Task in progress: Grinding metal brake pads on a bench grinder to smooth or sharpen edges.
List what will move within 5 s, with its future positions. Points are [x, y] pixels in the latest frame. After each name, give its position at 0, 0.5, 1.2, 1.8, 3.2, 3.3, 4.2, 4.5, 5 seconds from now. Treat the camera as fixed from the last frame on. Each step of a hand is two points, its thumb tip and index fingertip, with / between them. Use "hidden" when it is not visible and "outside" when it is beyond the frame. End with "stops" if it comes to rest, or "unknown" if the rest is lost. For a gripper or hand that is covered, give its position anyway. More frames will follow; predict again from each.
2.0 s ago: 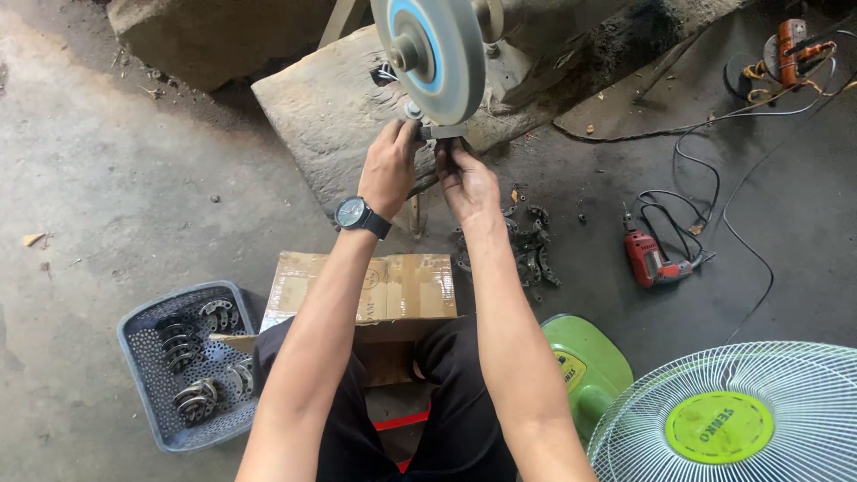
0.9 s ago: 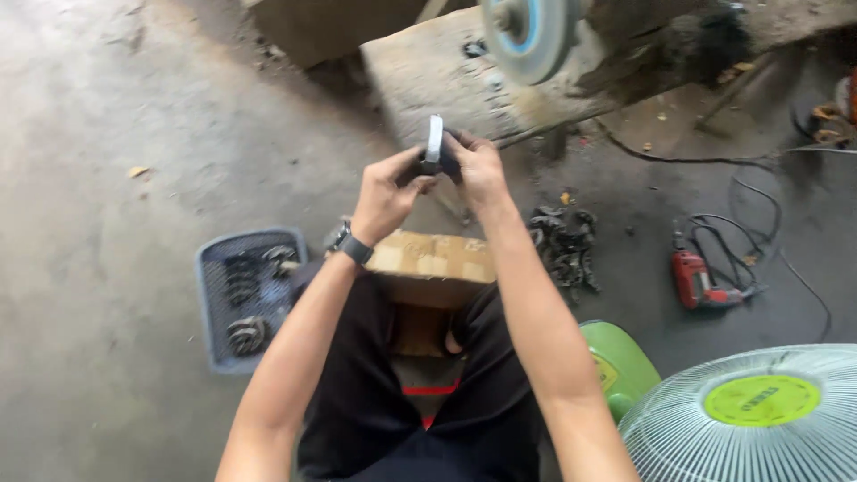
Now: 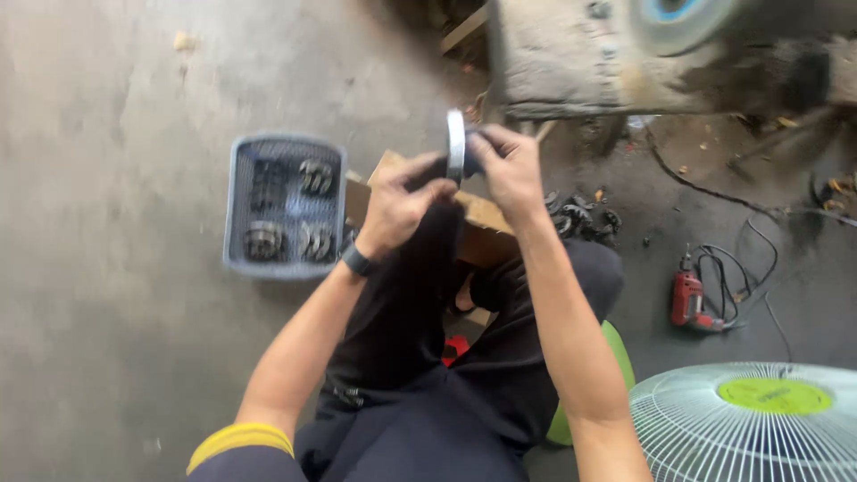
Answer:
curved metal brake shoe: [455, 145] [257, 171] [296, 181] hidden hidden hidden hidden hidden hidden
curved metal brake shoe: hidden hidden hidden hidden [568, 227] [591, 214] [561, 103] [554, 101] [551, 101]
left hand: [447, 186]/[449, 157] [272, 189]/[259, 181] [311, 186]/[301, 183] [345, 103]/[346, 94] [619, 195]/[624, 184] [618, 193]/[620, 182] [545, 103]/[543, 91] [550, 96]/[547, 87] [546, 96]/[544, 85]
right hand: [470, 140]/[461, 134] [296, 128]/[290, 118] [308, 130]/[304, 117] [365, 104]/[368, 100] [570, 226]/[574, 227] [593, 212]/[594, 209] [567, 118]/[566, 109] [562, 117]/[561, 107] [562, 112]/[562, 103]

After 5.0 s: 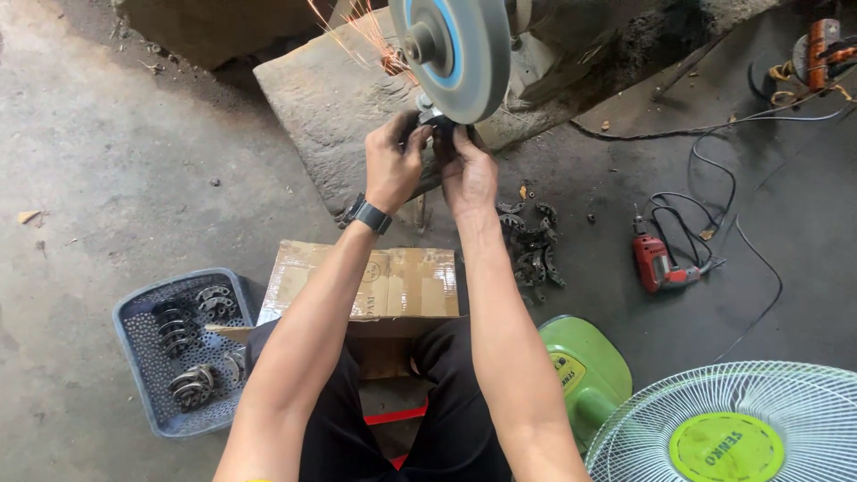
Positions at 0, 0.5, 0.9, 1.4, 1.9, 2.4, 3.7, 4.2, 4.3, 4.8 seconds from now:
curved metal brake shoe: [439, 122] [438, 123] [428, 124] [427, 120] [455, 127] [452, 127] [461, 127] [454, 123] [455, 124] [439, 114]
left hand: [425, 127]/[419, 114] [429, 132]/[420, 120] [419, 141]/[414, 129] [410, 138]/[404, 124] [445, 141]/[438, 125] [444, 141]/[434, 123] [453, 135]/[443, 118] [446, 132]/[438, 119] [448, 130]/[442, 118] [420, 139]/[417, 121]
right hand: [459, 126]/[458, 112] [464, 126]/[461, 112] [456, 123]/[454, 110] [451, 124]/[445, 113] [482, 122]/[480, 106] [478, 119]/[476, 108] [493, 119]/[491, 107] [480, 121]/[481, 108] [484, 121]/[484, 108] [459, 115]/[452, 103]

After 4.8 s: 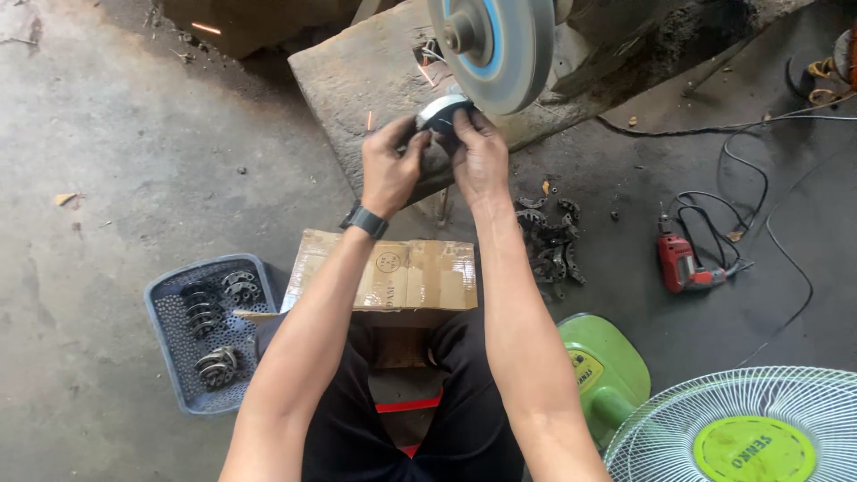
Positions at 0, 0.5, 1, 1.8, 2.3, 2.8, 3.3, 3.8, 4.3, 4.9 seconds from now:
curved metal brake shoe: [443, 110] [442, 125] [432, 117] [420, 120] [429, 115] [432, 115] [429, 115] [416, 117] [426, 113] [433, 109]
left hand: [424, 135]/[421, 117] [434, 145]/[427, 137] [422, 140]/[420, 120] [400, 141]/[396, 121] [417, 139]/[411, 123] [420, 134]/[413, 113] [416, 131]/[411, 112] [397, 140]/[392, 120] [412, 136]/[408, 114] [416, 133]/[413, 112]
right hand: [464, 111]/[457, 99] [464, 117]/[464, 102] [455, 115]/[451, 105] [439, 124]/[435, 115] [448, 120]/[446, 112] [456, 121]/[455, 112] [455, 124]/[456, 115] [434, 128]/[432, 119] [448, 122]/[445, 117] [453, 120]/[450, 115]

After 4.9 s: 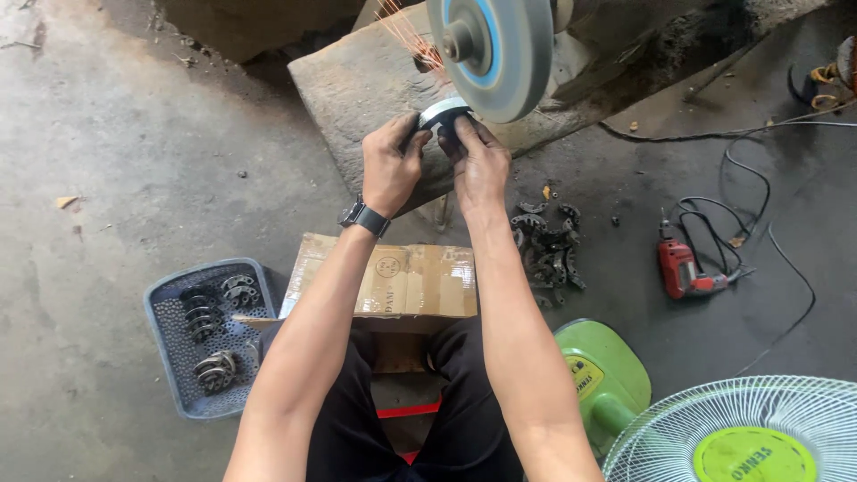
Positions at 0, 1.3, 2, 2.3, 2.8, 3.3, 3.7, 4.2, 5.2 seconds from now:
curved metal brake shoe: [443, 111] [457, 127] [439, 118] [438, 114] [434, 110] [418, 117] [459, 130] [470, 126] [467, 133]
left hand: [426, 134]/[423, 114] [451, 146]/[448, 128] [419, 141]/[412, 122] [422, 139]/[419, 122] [417, 134]/[411, 114] [395, 137]/[390, 114] [451, 144]/[444, 123] [461, 139]/[454, 115] [458, 149]/[450, 137]
right hand: [463, 122]/[460, 117] [482, 119]/[480, 112] [457, 125]/[452, 119] [457, 124]/[451, 120] [452, 122]/[448, 117] [439, 125]/[433, 119] [487, 125]/[485, 116] [499, 120]/[497, 113] [494, 133]/[493, 121]

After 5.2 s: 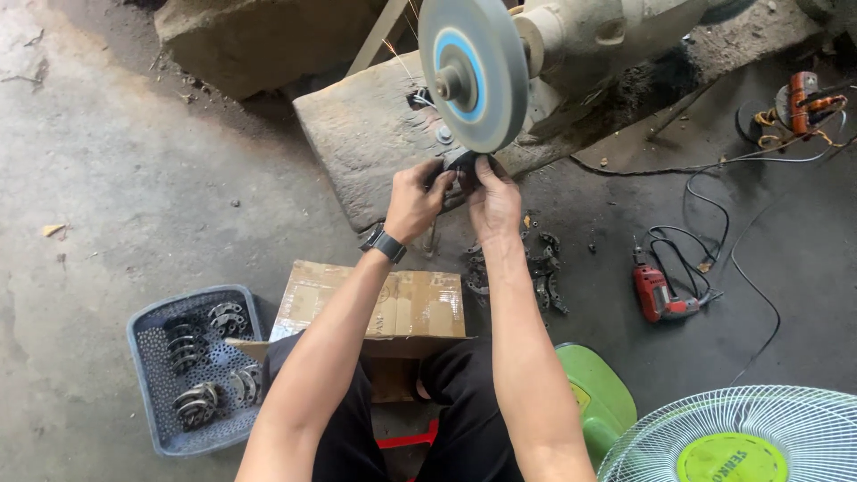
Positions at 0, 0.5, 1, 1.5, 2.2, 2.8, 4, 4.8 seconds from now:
curved metal brake shoe: [458, 159] [465, 161] [464, 157] [453, 152] [460, 156] [472, 152] [431, 147] [442, 140]
left hand: [451, 174]/[443, 163] [454, 173]/[445, 158] [454, 164]/[447, 150] [444, 172]/[437, 157] [452, 165]/[450, 162] [468, 160]/[466, 153] [422, 163]/[416, 147] [431, 155]/[425, 143]
right hand: [482, 159]/[482, 149] [485, 155]/[483, 146] [486, 154]/[481, 148] [477, 148]/[476, 137] [486, 147]/[480, 138] [503, 144]/[496, 135] [453, 152]/[450, 145] [466, 148]/[472, 137]

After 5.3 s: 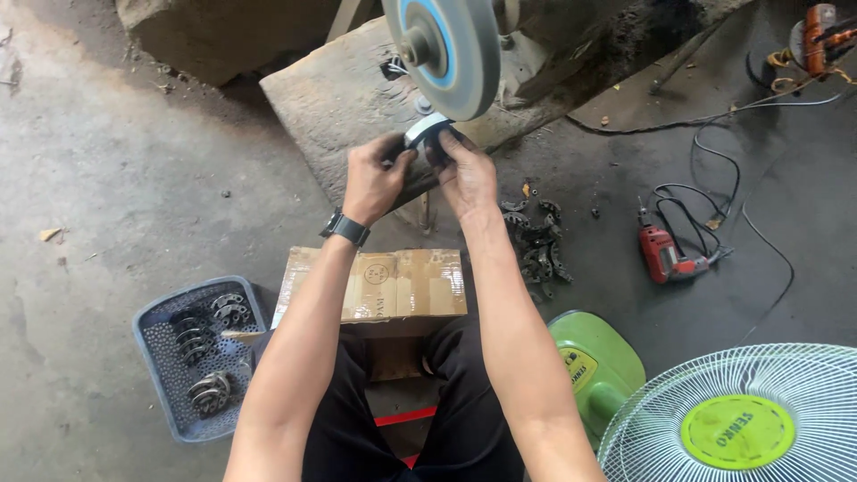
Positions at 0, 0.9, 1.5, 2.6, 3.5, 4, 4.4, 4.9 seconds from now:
curved metal brake shoe: [426, 129] [414, 122] [427, 116] [459, 123] [435, 118] [444, 121] [451, 118] [430, 120]
left hand: [410, 152]/[405, 134] [393, 142]/[389, 121] [411, 140]/[407, 120] [441, 126]/[440, 128] [429, 141]/[431, 146] [420, 133]/[420, 112] [428, 129]/[428, 105] [408, 141]/[406, 118]
right hand: [445, 133]/[443, 125] [434, 128]/[431, 121] [446, 125]/[445, 119] [476, 137]/[469, 135] [457, 117]/[451, 111] [463, 129]/[457, 120] [469, 132]/[466, 121] [452, 124]/[446, 114]

